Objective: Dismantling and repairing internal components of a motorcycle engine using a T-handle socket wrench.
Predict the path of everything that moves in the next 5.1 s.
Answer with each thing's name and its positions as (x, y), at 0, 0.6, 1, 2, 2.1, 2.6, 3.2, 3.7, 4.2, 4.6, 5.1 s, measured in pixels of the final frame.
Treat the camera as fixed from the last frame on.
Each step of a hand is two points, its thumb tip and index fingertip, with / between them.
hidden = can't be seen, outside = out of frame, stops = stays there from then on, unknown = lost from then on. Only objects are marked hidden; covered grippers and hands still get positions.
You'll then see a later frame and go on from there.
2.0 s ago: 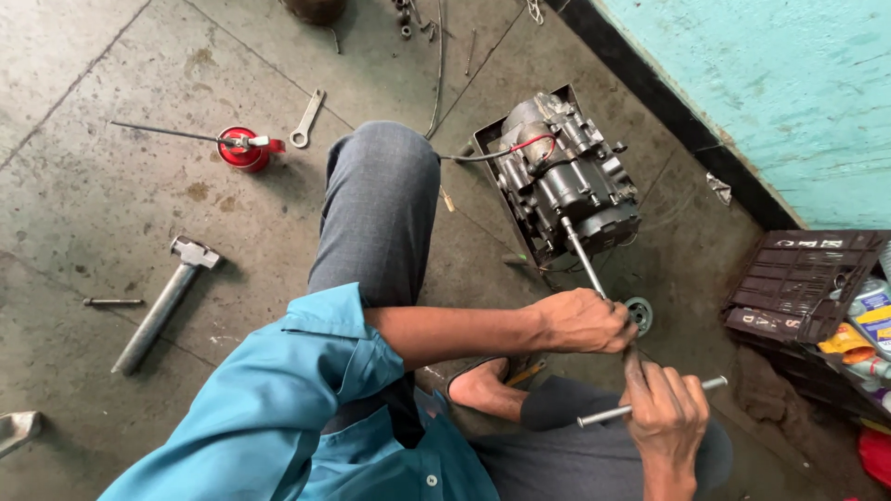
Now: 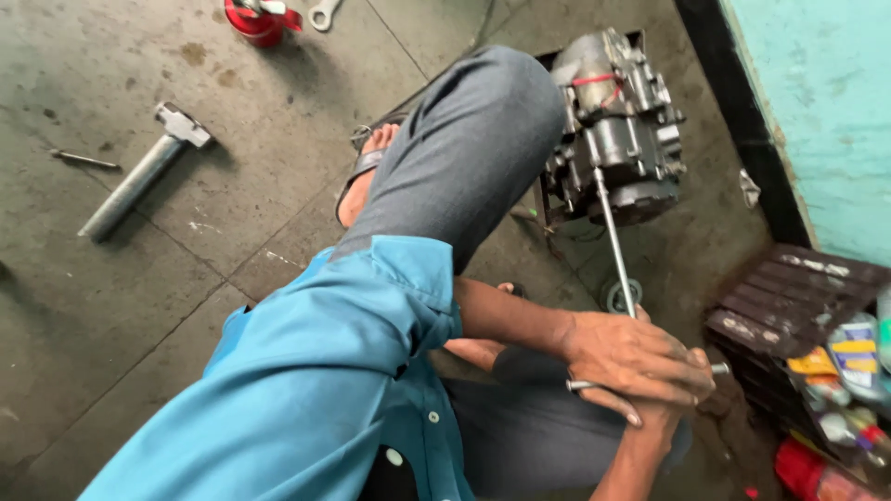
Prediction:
steel T-handle socket wrench: (622, 278) (623, 287) (601, 289) (602, 287) (601, 283) (610, 286) (602, 291) (602, 283) (622, 318) (629, 302) (640, 295)
left hand: (647, 404)/(689, 394) (603, 438)/(700, 426) (572, 372)/(679, 340) (714, 429)/(716, 415) (720, 430)/(715, 418) (733, 446)/(721, 419) (712, 412)/(678, 405) (703, 393)/(688, 384) (635, 265)/(589, 209) (631, 232)/(623, 225) (632, 231)/(626, 224)

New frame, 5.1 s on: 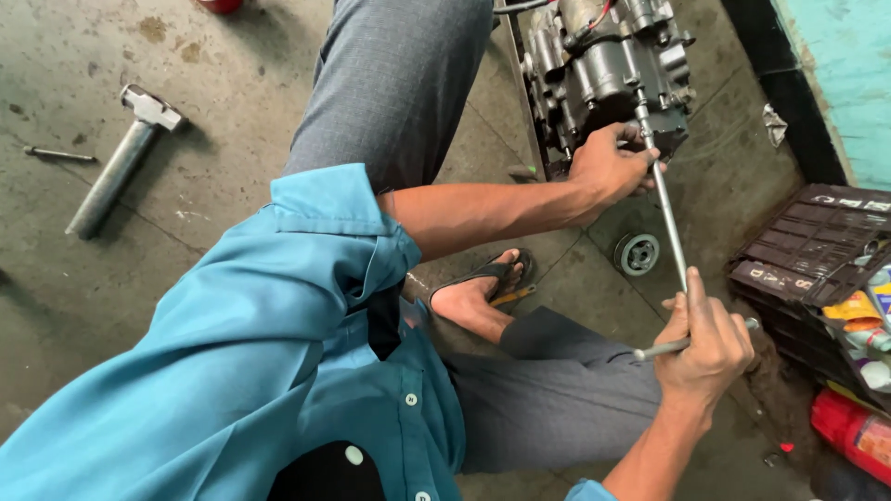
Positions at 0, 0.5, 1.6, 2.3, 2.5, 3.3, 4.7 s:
steel T-handle socket wrench: (670, 223) (679, 231) (673, 228) (682, 219) (682, 220) (699, 277) (660, 261)
left hand: (655, 154)/(648, 149) (663, 161)/(654, 151) (750, 394)/(751, 356) (747, 373)/(776, 342) (727, 378)/(797, 355) (674, 266)/(694, 262) (660, 281)/(677, 274)
right hand: (682, 293)/(692, 273) (688, 305)/(698, 277) (669, 316)/(695, 284) (662, 306)/(683, 275) (667, 297)/(684, 279) (686, 281)/(782, 314) (699, 349)/(741, 358)

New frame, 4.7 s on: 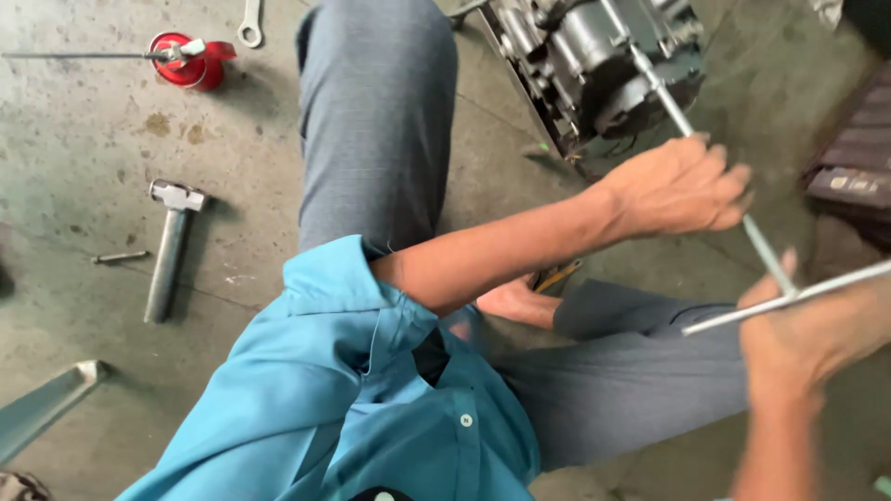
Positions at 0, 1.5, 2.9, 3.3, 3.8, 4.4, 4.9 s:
steel T-handle socket wrench: (717, 178) (724, 192) (741, 178) (760, 175) (760, 176) (783, 179) (778, 162)
left hand: (720, 202)/(740, 190) (725, 219)/(787, 181) (751, 183)/(788, 150) (769, 183)/(792, 161) (785, 199)/(816, 175) (827, 213)/(839, 195) (856, 216)/(847, 188)
right hand: (785, 272)/(843, 273) (783, 261)/outside (729, 340)/(733, 307) (739, 346)/(715, 315) (768, 359)/(782, 310) (846, 366)/outside (718, 369)/(689, 300)

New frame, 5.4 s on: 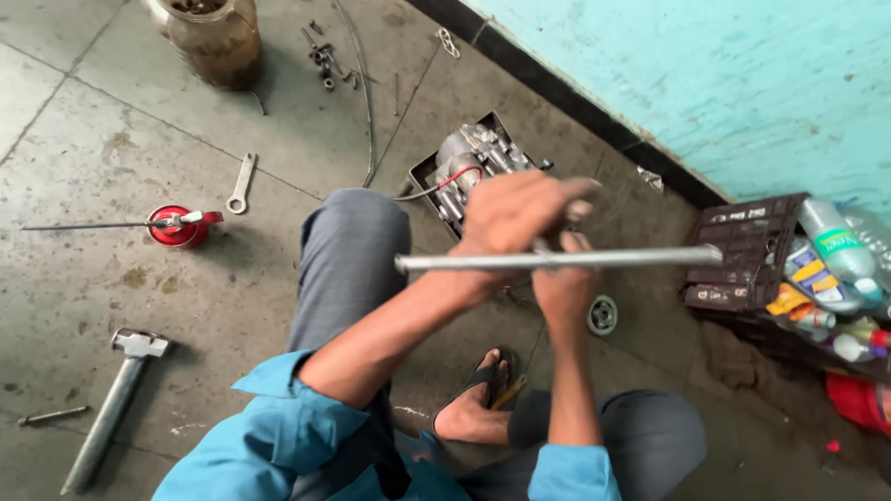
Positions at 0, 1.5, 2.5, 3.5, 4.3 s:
steel T-handle socket wrench: (546, 250) (543, 209) stops
left hand: (575, 208)/(587, 186) (569, 191)/(568, 176) (570, 181)/(566, 167) (573, 185)/(569, 173) (576, 189)/(570, 175)
right hand: (540, 241)/(555, 230) (539, 213)/(525, 232) (546, 210)/(536, 227) (541, 214)/(543, 215) (535, 213)/(532, 225)

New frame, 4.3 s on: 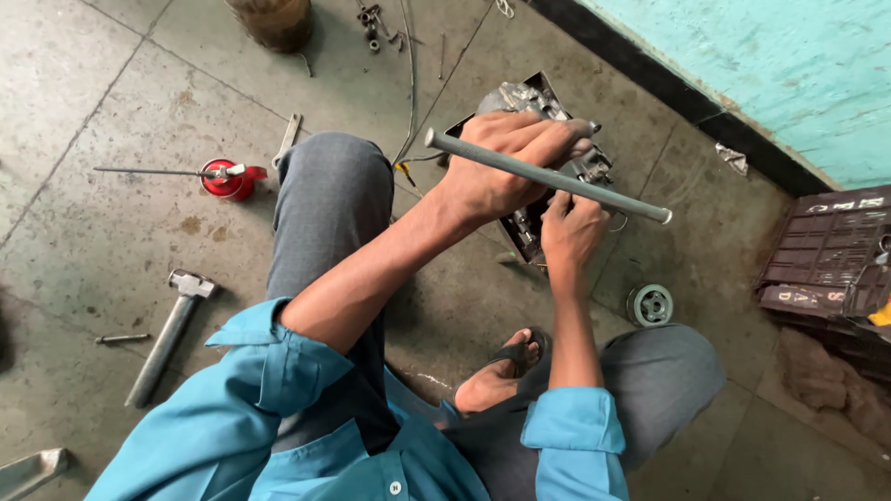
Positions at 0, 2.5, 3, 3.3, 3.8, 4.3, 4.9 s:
steel T-handle socket wrench: (540, 170) hidden hidden hidden (506, 156) (506, 164) (504, 163)
right hand: (563, 186)/(559, 199) (574, 200)/(576, 194) (586, 186)/(587, 186) (585, 200)/(584, 191) (598, 182)/(572, 210) (580, 202)/(588, 197) (577, 201)/(582, 198)

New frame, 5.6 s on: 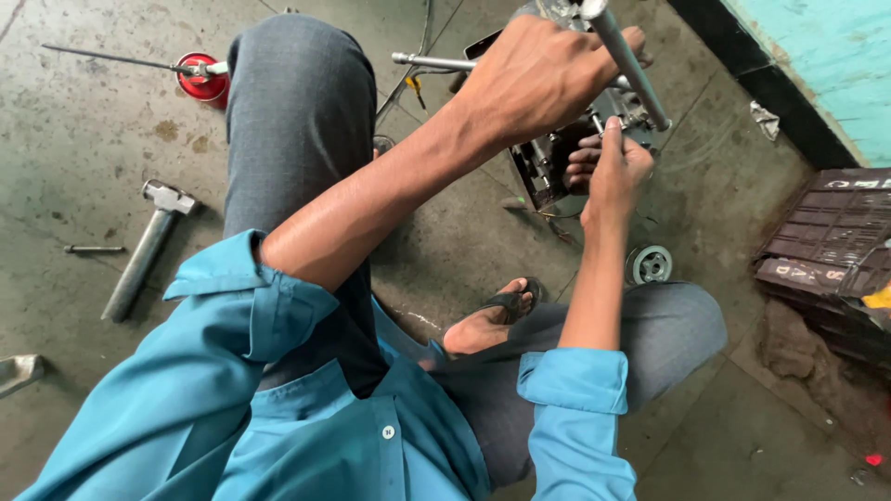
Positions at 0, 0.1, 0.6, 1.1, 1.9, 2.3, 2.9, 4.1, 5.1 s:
steel T-handle socket wrench: (522, 72) (522, 69) (512, 73) (514, 72) (516, 79) (507, 79) (508, 71) (516, 83) (527, 185)
long steel engine bolt: (597, 124) (596, 120) (590, 121) (590, 126) (589, 128) (583, 126) (584, 125) (590, 133) (645, 218)
left hand: (603, 69)/(629, 29) (603, 70)/(632, 28) (600, 67)/(628, 26) (601, 70)/(627, 27) (593, 75)/(623, 33) (591, 73)/(614, 42) (596, 67)/(609, 40) (589, 84)/(590, 66) (606, 233)/(621, 208)
right hand: (618, 118)/(587, 144) (614, 118)/(592, 138) (591, 126)/(599, 124) (602, 132)/(605, 131) (591, 131)/(586, 132) (603, 122)/(570, 154) (608, 127)/(594, 134) (592, 133)/(597, 130) (636, 249)/(649, 250)

